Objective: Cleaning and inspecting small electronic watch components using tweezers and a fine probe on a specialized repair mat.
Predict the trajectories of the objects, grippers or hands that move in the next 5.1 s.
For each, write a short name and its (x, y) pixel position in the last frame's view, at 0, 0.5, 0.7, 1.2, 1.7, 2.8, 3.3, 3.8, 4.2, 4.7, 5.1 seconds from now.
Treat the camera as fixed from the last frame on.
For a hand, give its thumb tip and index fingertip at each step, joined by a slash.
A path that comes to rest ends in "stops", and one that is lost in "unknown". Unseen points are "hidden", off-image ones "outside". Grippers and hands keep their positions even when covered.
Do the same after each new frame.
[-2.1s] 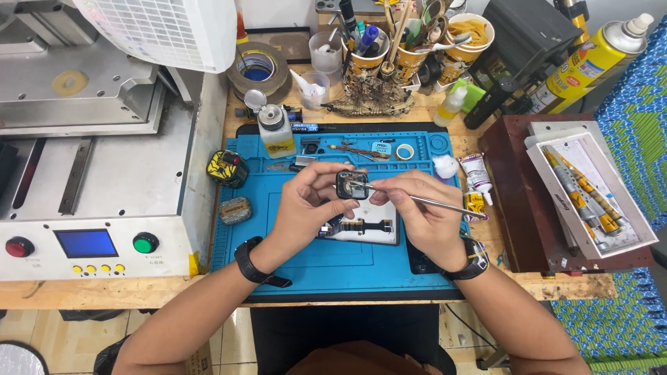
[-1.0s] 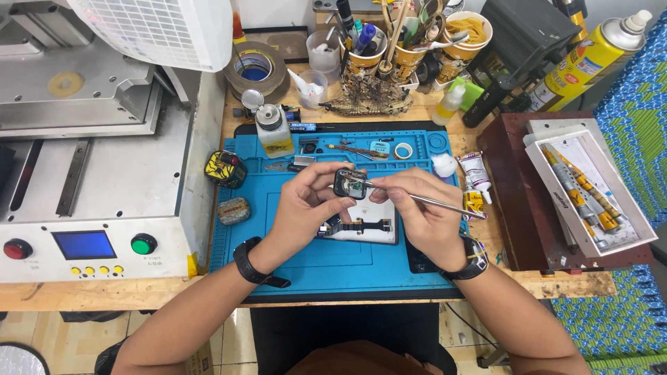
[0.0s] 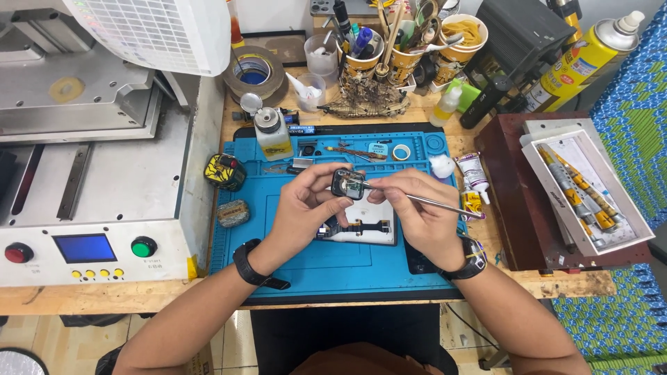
right hand: (386, 186)/(372, 184) (388, 184)/(373, 184) (389, 184)/(373, 184) (380, 190)/(368, 185) (374, 196)/(363, 188) (383, 192)/(369, 188) (385, 189)/(370, 186) stops

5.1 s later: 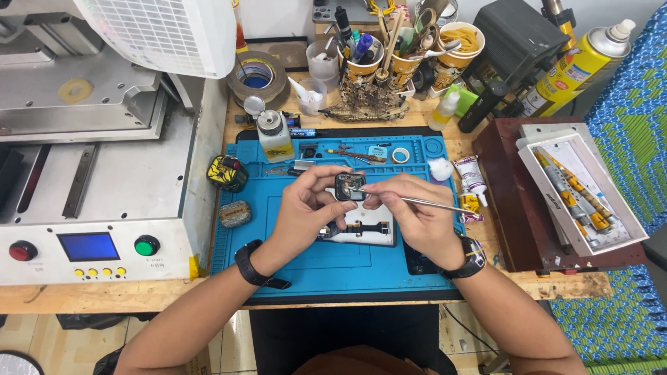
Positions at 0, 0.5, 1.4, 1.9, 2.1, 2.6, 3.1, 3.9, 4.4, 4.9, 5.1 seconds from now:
long metal tweezers: (414, 201) (415, 197) (416, 200) (418, 197) (417, 192) (418, 194) (419, 193) (419, 192) (422, 190) (422, 197) (422, 198)

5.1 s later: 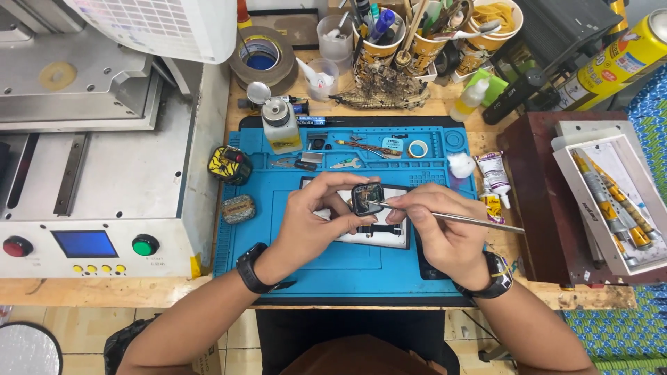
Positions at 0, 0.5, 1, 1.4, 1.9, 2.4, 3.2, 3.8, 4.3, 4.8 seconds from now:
opened black smartwatch body: (368, 198) (368, 198) (367, 197) (367, 197) (358, 186) (358, 188) (362, 190) stops
long metal tweezers: (447, 217) (447, 206) (450, 202) (451, 205) (434, 230) (425, 235) (436, 222) (440, 221) (442, 218) (441, 215)
left hand: (373, 218)/(368, 178) (373, 219)/(367, 181) (373, 219)/(367, 181) (371, 218)/(365, 181) (363, 203)/(357, 169) (364, 204)/(358, 170) (365, 207)/(362, 173) (364, 210)/(358, 177) (369, 214)/(360, 178) (370, 216)/(361, 177)
right hand: (414, 200)/(393, 202) (415, 192)/(392, 197) (421, 188)/(397, 194) (425, 189)/(401, 195) (400, 211)/(390, 203) (389, 212)/(381, 204) (399, 205)/(383, 203) (401, 202)/(384, 200) stops

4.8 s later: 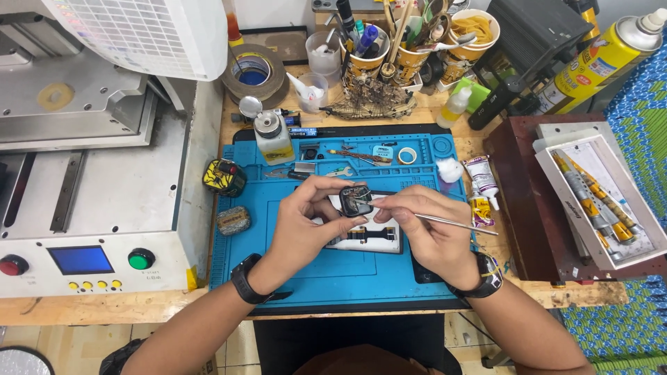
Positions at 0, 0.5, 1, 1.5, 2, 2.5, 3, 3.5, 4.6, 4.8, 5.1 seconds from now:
long metal tweezers: (429, 218) (428, 216) (425, 216) (426, 213) (427, 213) (429, 214) (433, 211) (432, 208) (434, 200) (436, 204) (438, 211)
right hand: (394, 202)/(376, 204) (395, 201)/(377, 202) (391, 202)/(374, 203) (396, 198)/(376, 200) (395, 199)/(376, 203) (395, 201)/(377, 203) (400, 199)/(381, 203) (399, 196)/(379, 201) (407, 194)/(385, 193) (407, 198)/(386, 197) (409, 199)/(386, 204)

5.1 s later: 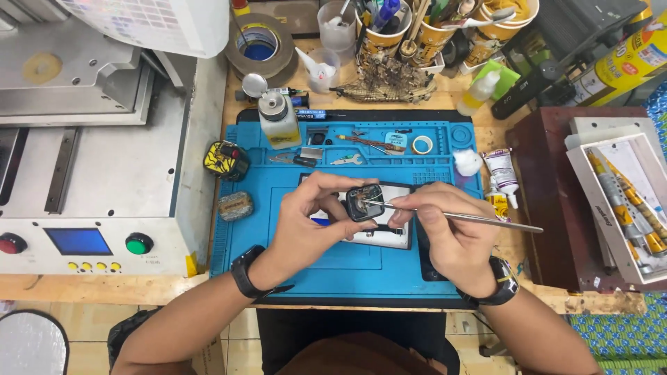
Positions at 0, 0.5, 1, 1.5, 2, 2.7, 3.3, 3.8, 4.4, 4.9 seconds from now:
long metal tweezers: (453, 216) (451, 212) (448, 198) (431, 185) (433, 185) stops
right hand: (422, 202)/(395, 204) (423, 197)/(395, 199) (423, 187)/(394, 194) (419, 176)/(390, 186) (420, 178)/(390, 187) (424, 175)/(395, 186) (422, 177)/(393, 186) stops

